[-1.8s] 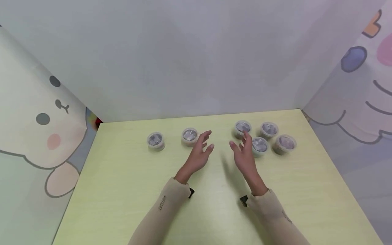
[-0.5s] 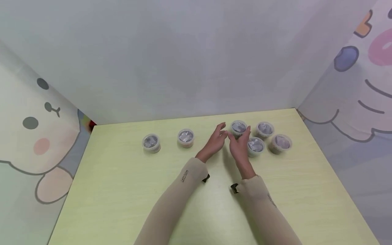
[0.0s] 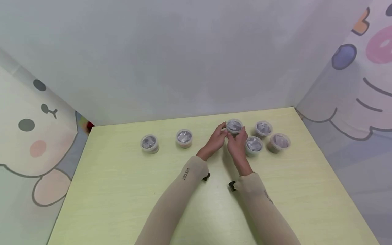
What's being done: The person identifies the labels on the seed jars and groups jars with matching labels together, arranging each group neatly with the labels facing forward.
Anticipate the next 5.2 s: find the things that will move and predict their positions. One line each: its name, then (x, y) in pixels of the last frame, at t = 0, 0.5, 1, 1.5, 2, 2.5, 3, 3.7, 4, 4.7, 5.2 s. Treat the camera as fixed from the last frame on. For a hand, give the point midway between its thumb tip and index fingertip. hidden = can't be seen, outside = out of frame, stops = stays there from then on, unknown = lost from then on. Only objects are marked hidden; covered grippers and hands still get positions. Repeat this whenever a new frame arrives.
seed jar with green label: (234, 127) (229, 130) (221, 132) (216, 136) (209, 144) (204, 151) (201, 154) (198, 157) (197, 158) stops
left hand: (227, 125) (223, 128) (216, 131) (208, 136) (202, 142) (199, 146) (196, 149) (193, 152) (192, 152) (190, 153) (189, 153)
right hand: (238, 130) (232, 131) (225, 131) (221, 134) (215, 141) (210, 147) (208, 149) (202, 151) stops

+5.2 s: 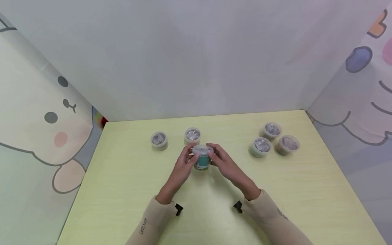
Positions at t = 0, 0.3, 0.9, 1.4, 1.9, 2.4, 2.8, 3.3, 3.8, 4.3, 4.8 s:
seed jar with green label: (202, 156) (202, 156) (200, 156) (198, 157) (194, 156) (190, 159) (178, 164) (164, 168) (159, 169) stops
left hand: (197, 150) (197, 150) (196, 151) (193, 150) (189, 152) (184, 154) (172, 161) (157, 167) (152, 170) (151, 169) (153, 164)
right hand: (208, 149) (208, 149) (204, 150) (204, 150) (200, 151) (193, 153) (180, 160) (165, 165) (160, 169) (161, 168) (175, 162)

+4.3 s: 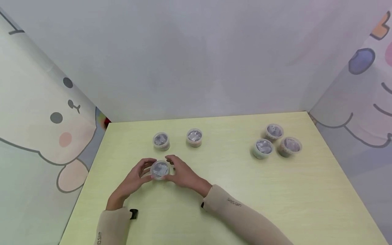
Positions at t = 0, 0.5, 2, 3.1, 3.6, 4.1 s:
left hand: (153, 170) (156, 164) (206, 164) (232, 159) (242, 156) (251, 154)
right hand: (163, 169) (177, 162) (229, 158) (273, 154) stops

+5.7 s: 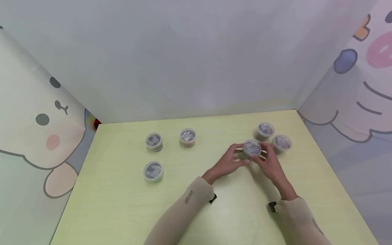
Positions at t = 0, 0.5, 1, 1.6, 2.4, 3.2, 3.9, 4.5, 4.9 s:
seed jar with green label: (251, 150) (236, 154) (221, 161) (211, 160) (206, 163) (199, 165) (189, 166) (181, 168) (176, 170)
left hand: (248, 153) (230, 150) (219, 156) (208, 156) (201, 157) (194, 159) (185, 162) (178, 169) (174, 171)
right hand: (257, 150) (242, 153) (227, 158) (216, 157) (211, 157) (202, 159) (192, 162) (184, 167) (178, 169)

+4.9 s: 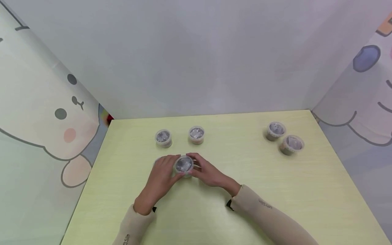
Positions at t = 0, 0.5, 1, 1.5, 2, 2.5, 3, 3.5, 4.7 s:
left hand: (182, 167) (178, 170) (178, 169) (192, 168) (208, 174) (224, 176) (235, 173) (248, 171) (274, 156)
right hand: (186, 165) (183, 167) (183, 167) (201, 161) (221, 158) (237, 156) (255, 155) (272, 152) (307, 146)

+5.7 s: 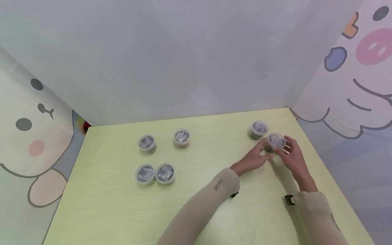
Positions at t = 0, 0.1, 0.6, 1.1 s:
seed jar with red label: (275, 143) (275, 143) (274, 148) (265, 150)
left hand: (273, 146) (274, 146) (273, 152) (263, 153)
right hand: (284, 142) (284, 142) (282, 147) (273, 148)

